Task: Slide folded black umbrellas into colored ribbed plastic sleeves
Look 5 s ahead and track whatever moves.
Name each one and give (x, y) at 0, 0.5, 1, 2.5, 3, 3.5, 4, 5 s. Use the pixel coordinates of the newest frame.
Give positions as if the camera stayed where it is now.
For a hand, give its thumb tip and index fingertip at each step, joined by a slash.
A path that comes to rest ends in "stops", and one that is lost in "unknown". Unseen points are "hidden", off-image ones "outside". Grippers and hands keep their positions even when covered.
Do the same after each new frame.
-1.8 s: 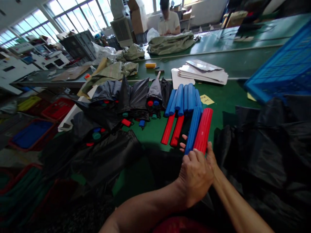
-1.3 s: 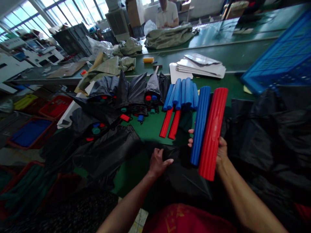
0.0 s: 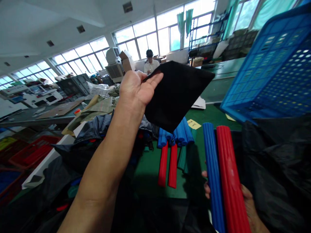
bundle of red, blue and green ribbed tubes: (224, 178) hidden hidden outside outside outside outside outside
black drawstring bag: (175, 94) (120, 104) (117, 134) (150, 175) (150, 172) (148, 171) (145, 177) (158, 188)
left hand: (140, 69)/(143, 66) (103, 84)/(98, 81) (129, 142)/(124, 136) (167, 210)/(169, 203) (164, 213)/(165, 201) (159, 198)/(161, 205) (155, 186)/(159, 187) (173, 214)/(176, 210)

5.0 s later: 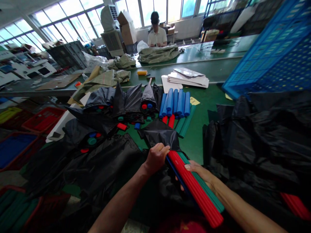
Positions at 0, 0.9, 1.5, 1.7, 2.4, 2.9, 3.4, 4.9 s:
bundle of red, blue and green ribbed tubes: (192, 183) (195, 189) (198, 195) (194, 178) (192, 180) (172, 152) (160, 129) (136, 47)
black drawstring bag: (160, 136) (162, 138) (161, 142) (165, 140) (164, 142) (163, 157) (158, 142) (140, 89)
left hand: (170, 151)/(171, 150) (162, 160)/(165, 162) (184, 159)/(185, 161) (170, 163)/(171, 168) (175, 166)/(175, 172) (151, 135)/(153, 141) (141, 127)/(143, 130) (120, 41)/(120, 45)

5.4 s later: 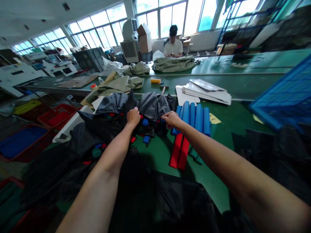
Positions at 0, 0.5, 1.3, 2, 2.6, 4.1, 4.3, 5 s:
green ribbed tube: (203, 151) (203, 151) (217, 149) (251, 168) (232, 193) (224, 151) (225, 155) (226, 161)
blue ribbed tube: hidden hidden hidden hidden hidden (224, 159) (227, 164) (228, 165)
red ribbed tube: (184, 153) (184, 153) (184, 153) (184, 153) (184, 153) (184, 153) (184, 153) (190, 146)
black drawstring bag: (187, 204) (187, 204) (196, 221) (203, 210) hidden (206, 154) stops
left hand: (137, 109)/(137, 111) (149, 138)/(148, 134) (182, 212)/(185, 182) (173, 151)/(171, 158) unknown
right hand: (162, 118)/(162, 118) (206, 155)/(208, 159) (211, 154)/(213, 155) (236, 177)/(231, 173) (239, 221)/(216, 194) (223, 161)/(212, 162) (224, 162)/(214, 162) (228, 163)/(215, 157)

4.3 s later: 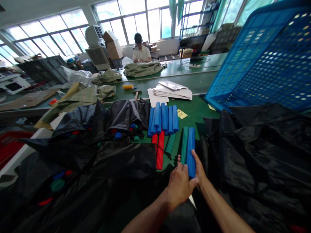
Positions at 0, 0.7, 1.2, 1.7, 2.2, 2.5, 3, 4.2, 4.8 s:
green ribbed tube: (185, 146) (186, 150) (187, 151) (185, 150) (182, 149) (183, 157) (186, 153) (187, 155) (201, 169)
blue ribbed tube: (191, 152) (193, 153) (195, 155) (194, 156) (195, 154) (196, 153) (196, 184) hidden hidden
red ribbed tube: (160, 150) (161, 145) (157, 154) (188, 149) (189, 150) (191, 154) (194, 154) (198, 159) (220, 178)
black drawstring bag: (127, 160) (127, 160) (127, 160) (127, 160) (127, 160) (127, 160) (148, 148) (139, 47) (165, 124)
left hand: (194, 176)/(188, 167) (161, 160)/(157, 156) (146, 155)/(140, 163) (188, 168)/(182, 164) (196, 175)/(186, 165) (185, 146)/(188, 141) (172, 126)/(167, 119) (127, 27)/(134, 17) (164, 134)/(165, 134)
right hand: (190, 151)/(182, 154) (192, 151)/(183, 149) (193, 153)/(183, 151) (191, 153)/(184, 153) (187, 158)/(185, 157) (191, 155)/(185, 152) (194, 156)/(185, 155) (200, 159)/(185, 159) (224, 181)/(197, 174)

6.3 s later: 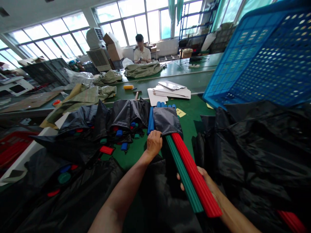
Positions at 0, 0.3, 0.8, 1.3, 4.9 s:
blue ribbed tube: hidden (190, 167) (192, 165) (194, 163) hidden
red ribbed tube: (194, 173) (183, 167) (191, 167) (188, 163) hidden
black drawstring bag: (167, 122) (160, 120) (163, 123) (166, 124) (109, 110)
left hand: (160, 137)/(161, 137) (165, 137)/(165, 141) (165, 140)/(166, 143) (168, 143)/(169, 147) (89, 108)/(89, 108)
right hand: (195, 168)/(181, 174) (182, 165)/(178, 160) (187, 159)/(177, 163) (183, 152)/(179, 153) (122, 103)/(120, 102)

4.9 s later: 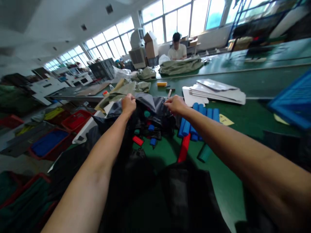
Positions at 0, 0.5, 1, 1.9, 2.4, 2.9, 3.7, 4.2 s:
black drawstring bag: (151, 107) (159, 112) stops
black drawstring bag: (187, 197) (194, 205) (193, 200) (177, 162) (176, 164) (172, 161) (172, 156) (172, 156)
blue ribbed tube: hidden (218, 128) (218, 128) (218, 128) (218, 128) (218, 128) (234, 136) (233, 154)
left hand: (134, 102)/(135, 103) (172, 166)/(169, 160) (166, 154)/(162, 146) (153, 130)/(148, 125) (196, 183)/(191, 174) (188, 173)/(186, 165) (213, 158)/(206, 153) (213, 164)/(204, 156)
right hand: (165, 102)/(163, 101) (205, 180)/(206, 178) (211, 180)/(219, 188) (209, 186)/(211, 189) (199, 165)/(204, 173) (191, 164)/(194, 170) (227, 147)/(231, 146) (223, 156)/(229, 159)

